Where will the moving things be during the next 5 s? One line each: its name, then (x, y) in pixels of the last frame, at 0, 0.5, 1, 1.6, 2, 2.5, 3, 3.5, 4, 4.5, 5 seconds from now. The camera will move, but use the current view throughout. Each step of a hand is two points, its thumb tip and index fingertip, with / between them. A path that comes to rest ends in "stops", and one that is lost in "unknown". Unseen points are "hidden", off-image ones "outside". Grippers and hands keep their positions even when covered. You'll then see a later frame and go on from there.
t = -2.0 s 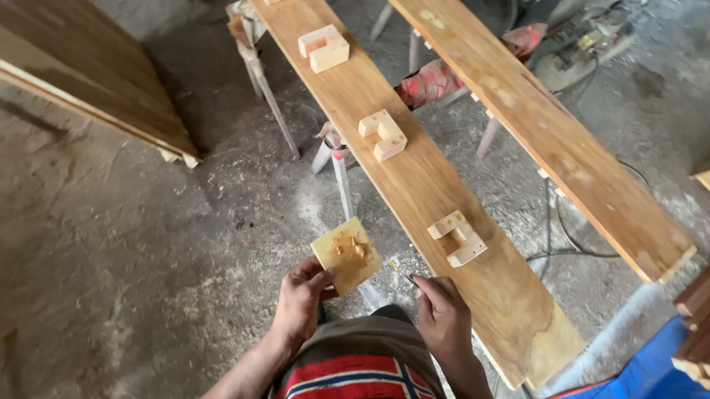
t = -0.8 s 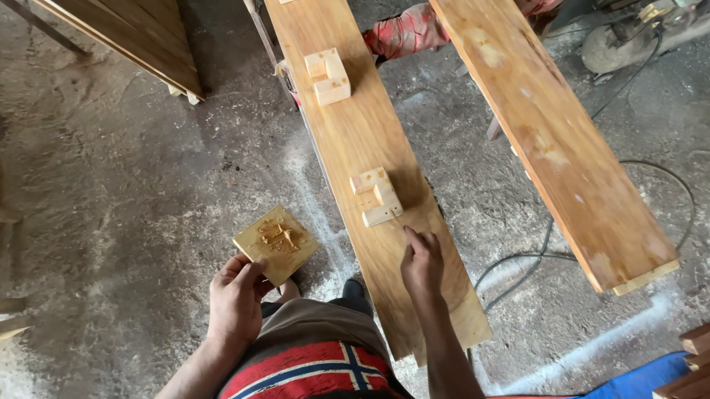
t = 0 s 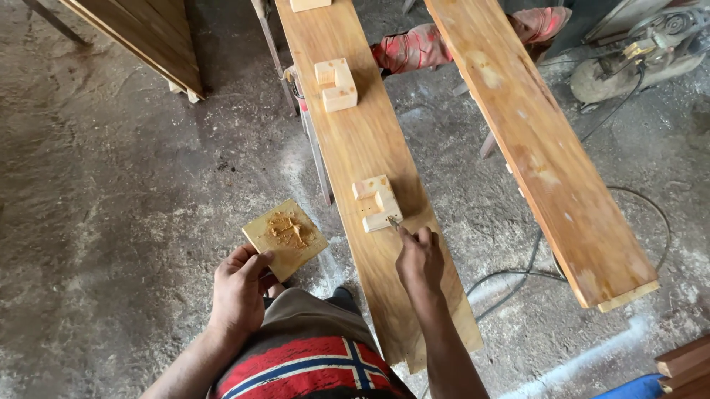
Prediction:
small putty knife: (398, 228) (396, 223) (394, 222) (399, 227) (395, 226) (396, 228) (408, 223) (417, 222) (411, 217) (414, 230) (451, 363)
right hand: (408, 243)/(401, 230) (406, 238)/(398, 225) (406, 239)/(398, 224) (404, 240)/(400, 226) (403, 234)/(396, 224) (403, 241)/(397, 228) (415, 231)/(410, 218) (430, 233)/(421, 223) (425, 227)/(414, 216) (420, 234)/(414, 224) (459, 377)/(459, 367)

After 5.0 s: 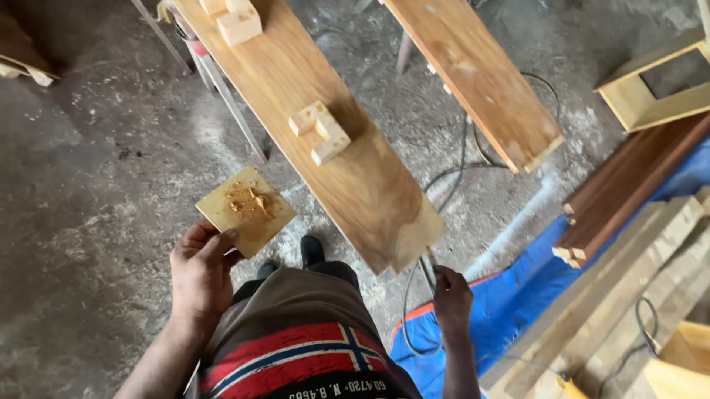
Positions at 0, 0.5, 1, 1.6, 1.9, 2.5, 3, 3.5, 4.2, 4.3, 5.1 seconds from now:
square wooden board with putty: (246, 211) (242, 256) (292, 278) (314, 279) (303, 289) (302, 289) (336, 264) (335, 264) (330, 269) (329, 270) (335, 268)
small putty knife: (433, 264) (412, 275) (444, 252) (407, 251) (426, 193) (432, 187) (420, 189) (421, 181) (420, 187) (424, 197) (446, 221)
left hand: (230, 230)/(232, 220) (227, 277)/(229, 267) (282, 300)/(281, 292) (305, 299)/(305, 292) (296, 309)/(294, 302) (294, 311)/(291, 303) (326, 283)/(324, 276) (326, 283)/(325, 275) (322, 289)/(319, 282) (320, 291)/(317, 282) (325, 287)/(323, 279)
right hand: (442, 272)/(440, 264) (419, 284)/(417, 274) (450, 263)/(447, 254) (414, 258)/(407, 250) (437, 202)/(431, 192) (440, 196)/(433, 187) (435, 190)/(422, 187) (437, 186)/(424, 182) (427, 190)/(419, 185) (431, 197)/(423, 192) (453, 225)/(446, 216)

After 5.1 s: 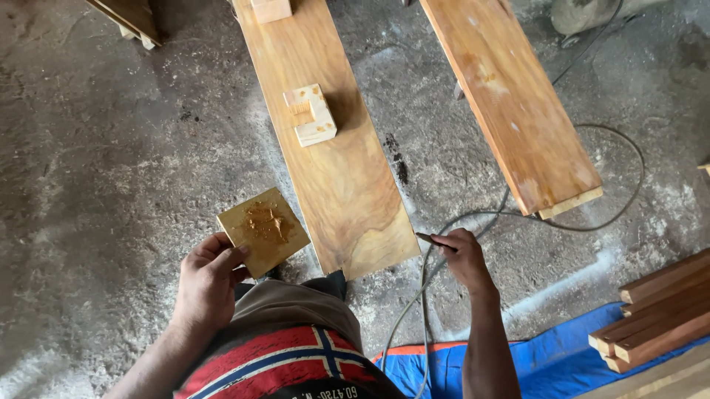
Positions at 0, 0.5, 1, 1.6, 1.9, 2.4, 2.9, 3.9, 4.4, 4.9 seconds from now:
square wooden board with putty: (263, 232) (261, 228) (263, 233) (261, 221) (204, 196) (59, 149) (79, 69) outside outside outside
small putty knife: (433, 241) (420, 236) (425, 225) (400, 238) (354, 226) (360, 144) (305, 93) outside outside outside
left hand: (241, 245)/(248, 239) (240, 243)/(247, 235) (242, 247)/(249, 239) (242, 235)/(248, 228) (186, 211)/(192, 205) (39, 163)/(45, 161) (55, 76)/(67, 78) outside outside outside
right hand: (440, 248)/(434, 234) (438, 244)/(424, 232) (434, 233)/(423, 222) (404, 247)/(404, 236) (362, 235)/(360, 223) (362, 156)/(366, 144) (306, 102)/(311, 92) outside outside outside

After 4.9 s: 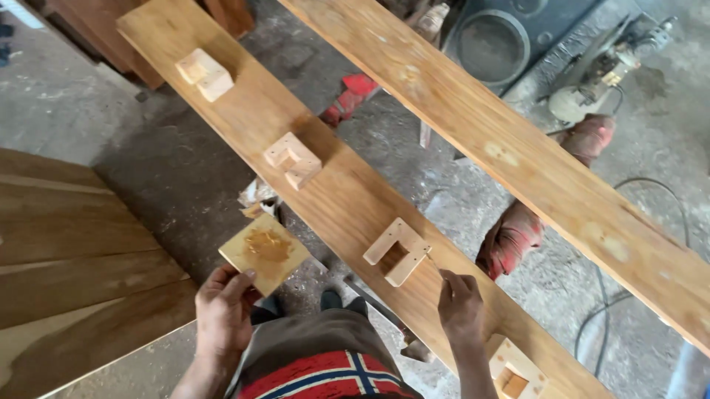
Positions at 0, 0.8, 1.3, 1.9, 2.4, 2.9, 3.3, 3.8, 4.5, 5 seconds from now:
square wooden board with putty: (264, 254) (293, 253) (281, 253) (281, 259) (277, 261) (280, 258) (281, 258) (275, 261) (284, 258) (285, 258)
small putty knife: (437, 267) (442, 262) (439, 260) (438, 252) (437, 253) (439, 248) (433, 256) (429, 245) (421, 254) (429, 262)
left hand: (249, 272)/(251, 263) (276, 267)/(278, 259) (264, 268)/(267, 259) (265, 274)/(268, 263) (260, 277)/(263, 267) (263, 273)/(266, 262) (266, 272)/(268, 262) (259, 277)/(261, 265) (268, 274)/(270, 264) (268, 275)/(271, 266)
right hand: (448, 281)/(445, 270) (448, 272)/(447, 261) (447, 272)/(445, 263) (451, 266)/(444, 255) (449, 263)/(442, 255) (449, 258)/(443, 249) (441, 264)/(435, 257) (444, 255)/(437, 246) (431, 263)/(424, 255) (441, 272)/(434, 263)

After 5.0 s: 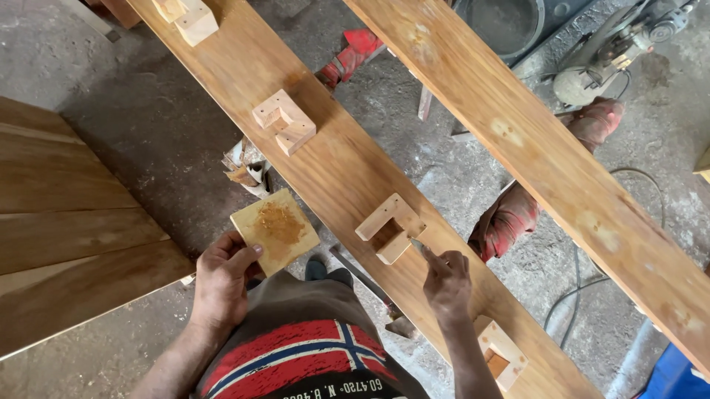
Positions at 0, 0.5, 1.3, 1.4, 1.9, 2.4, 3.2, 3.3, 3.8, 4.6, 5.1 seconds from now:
small putty knife: (420, 247) (418, 249) (423, 244) (424, 243) (434, 243) (430, 231) (435, 226) (434, 225) (435, 234) (412, 242) (424, 239)
left hand: (255, 247)/(259, 237) (254, 250)/(258, 239) (264, 241)/(267, 230) (265, 241)/(268, 229) (271, 239)/(273, 230) (258, 242)/(261, 232) (255, 245)/(258, 235) (255, 245)/(258, 235) (252, 245)/(254, 235) (264, 242)/(266, 232) (268, 238)/(271, 228)
right hand: (431, 258)/(425, 249) (431, 262)/(423, 249) (434, 253)/(426, 248) (435, 255)/(427, 246) (442, 253)/(434, 244) (443, 240)/(434, 231) (452, 232)/(440, 228) (452, 232)/(439, 226) (452, 242)/(441, 236) (423, 257)/(417, 246) (436, 253)/(428, 240)

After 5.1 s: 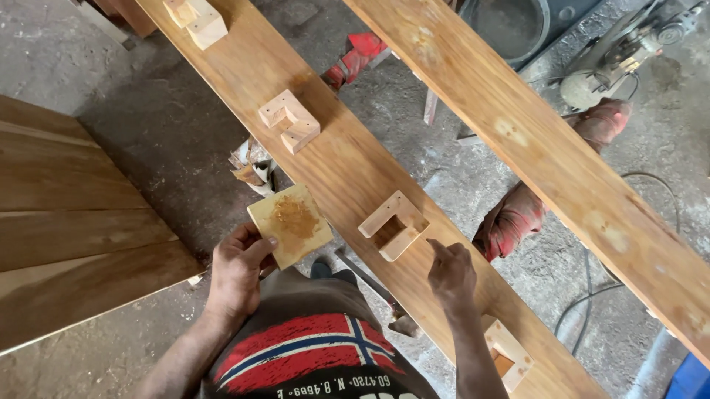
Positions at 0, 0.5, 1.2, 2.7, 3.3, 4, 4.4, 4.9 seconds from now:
square wooden board with putty: (290, 226) (293, 229) (305, 224) (288, 228) (283, 233) (252, 195) (212, 159) (226, 152)
small putty knife: (427, 239) (415, 249) (415, 247) (408, 219) (406, 217) (400, 222) (394, 240) (388, 245)
left hand: (272, 240)/(274, 230) (275, 241)/(279, 232) (286, 236)/(290, 226) (270, 241)/(272, 229) (265, 247)/(268, 235) (232, 211)/(238, 204) (191, 164)/(201, 157) (205, 152)/(215, 152)
right hand: (439, 254)/(431, 241) (413, 260)/(416, 244) (423, 257)/(420, 257) (421, 230)/(416, 218) (425, 231)/(414, 220) (409, 242)/(404, 228) (394, 253)/(394, 240) (386, 257)/(390, 247)

